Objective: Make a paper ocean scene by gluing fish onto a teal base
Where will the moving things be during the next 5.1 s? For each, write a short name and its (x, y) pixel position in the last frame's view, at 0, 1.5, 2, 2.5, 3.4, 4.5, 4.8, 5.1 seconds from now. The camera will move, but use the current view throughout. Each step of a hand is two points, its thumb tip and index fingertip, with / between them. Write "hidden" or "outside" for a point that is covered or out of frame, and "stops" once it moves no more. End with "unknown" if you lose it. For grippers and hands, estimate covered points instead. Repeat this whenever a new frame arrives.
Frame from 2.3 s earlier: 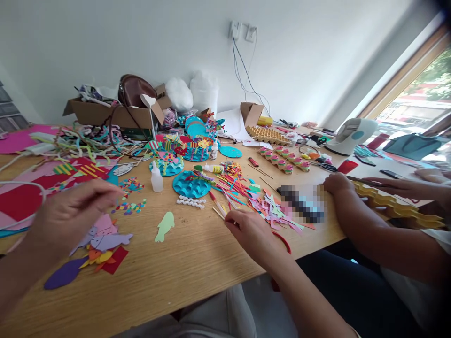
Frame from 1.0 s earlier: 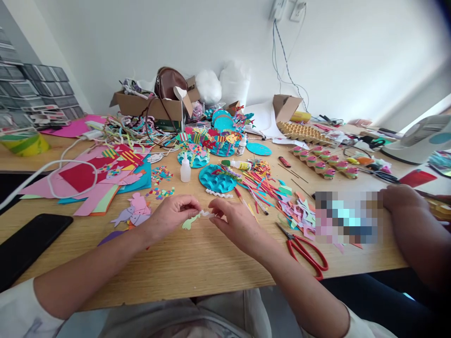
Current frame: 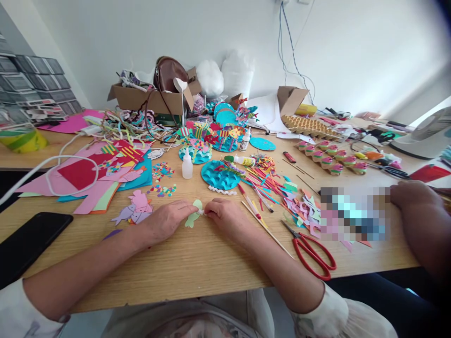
left hand: (185, 213)/(199, 213) (185, 210)/(201, 211) (191, 216)/(198, 219) (185, 210)/(200, 213) (189, 216)/(196, 222) stops

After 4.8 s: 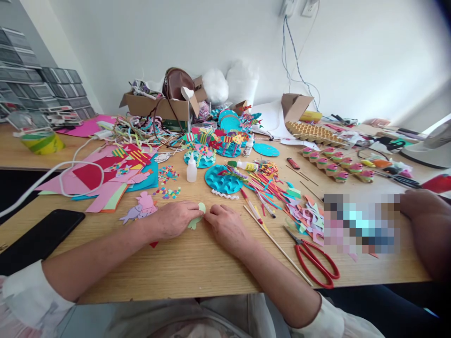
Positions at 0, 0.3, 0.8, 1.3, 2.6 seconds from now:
light green paper fish: (198, 215) (198, 215) (198, 214) (197, 212) (190, 205)
left hand: (193, 217)/(201, 220) (194, 217)/(200, 222) (193, 217)/(202, 220) (193, 199)/(195, 191) (198, 208)/(197, 198)
right hand: (209, 221)/(207, 223) (209, 220)/(208, 224) (214, 217)/(210, 220) (216, 214)/(209, 216) (215, 212)/(212, 214)

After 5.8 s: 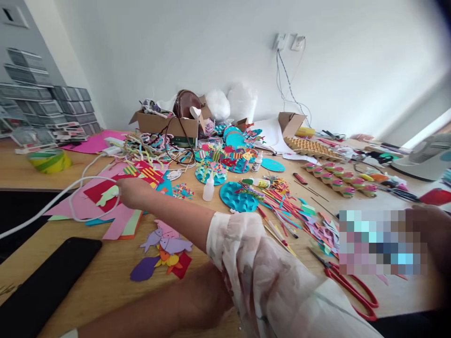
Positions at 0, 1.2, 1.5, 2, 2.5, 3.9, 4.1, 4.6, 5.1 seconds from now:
pink paper fish: (167, 200) (167, 200) (167, 200) (167, 200) (167, 200) (167, 200) (164, 189) (170, 194) (178, 199)
left hand: (241, 302)/(257, 291) (203, 224)/(209, 222) (174, 232)/(176, 235) unknown

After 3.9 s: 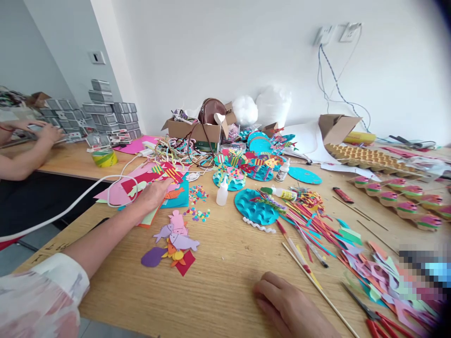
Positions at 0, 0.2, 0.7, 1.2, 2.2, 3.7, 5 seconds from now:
pink paper fish: (173, 187) (173, 185) (174, 189) (177, 192) (250, 235) (248, 274) (239, 267)
small translucent glue bottle: (222, 193) (222, 193) (222, 193) (222, 193) (222, 193) (222, 193) (265, 222)
left hand: (166, 189)/(173, 185) (166, 188)/(174, 180) (166, 187)/(170, 188) (169, 188)/(173, 189) (223, 224)/(225, 220) (234, 267)/(235, 278) (236, 276)/(231, 281)
right hand: (262, 296)/(257, 311) (262, 295)/(257, 312) (262, 296)/(256, 311) (261, 294)/(256, 310) (232, 237)/(234, 246) (274, 249)/(272, 254) (257, 231)/(260, 225)

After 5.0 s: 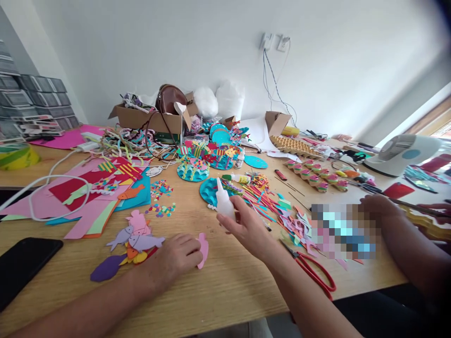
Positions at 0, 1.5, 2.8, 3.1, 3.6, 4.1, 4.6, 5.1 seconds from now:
small translucent glue bottle: (225, 205) (243, 234) (230, 235) stops
left hand: (203, 259)/(199, 265) (201, 258)/(202, 258) (195, 259)/(200, 263) (198, 259)/(205, 260) stops
right hand: (219, 214)/(222, 208) (241, 236)/(247, 225) (219, 241)/(226, 231) (218, 242)/(226, 232) (218, 243)/(225, 235) stops

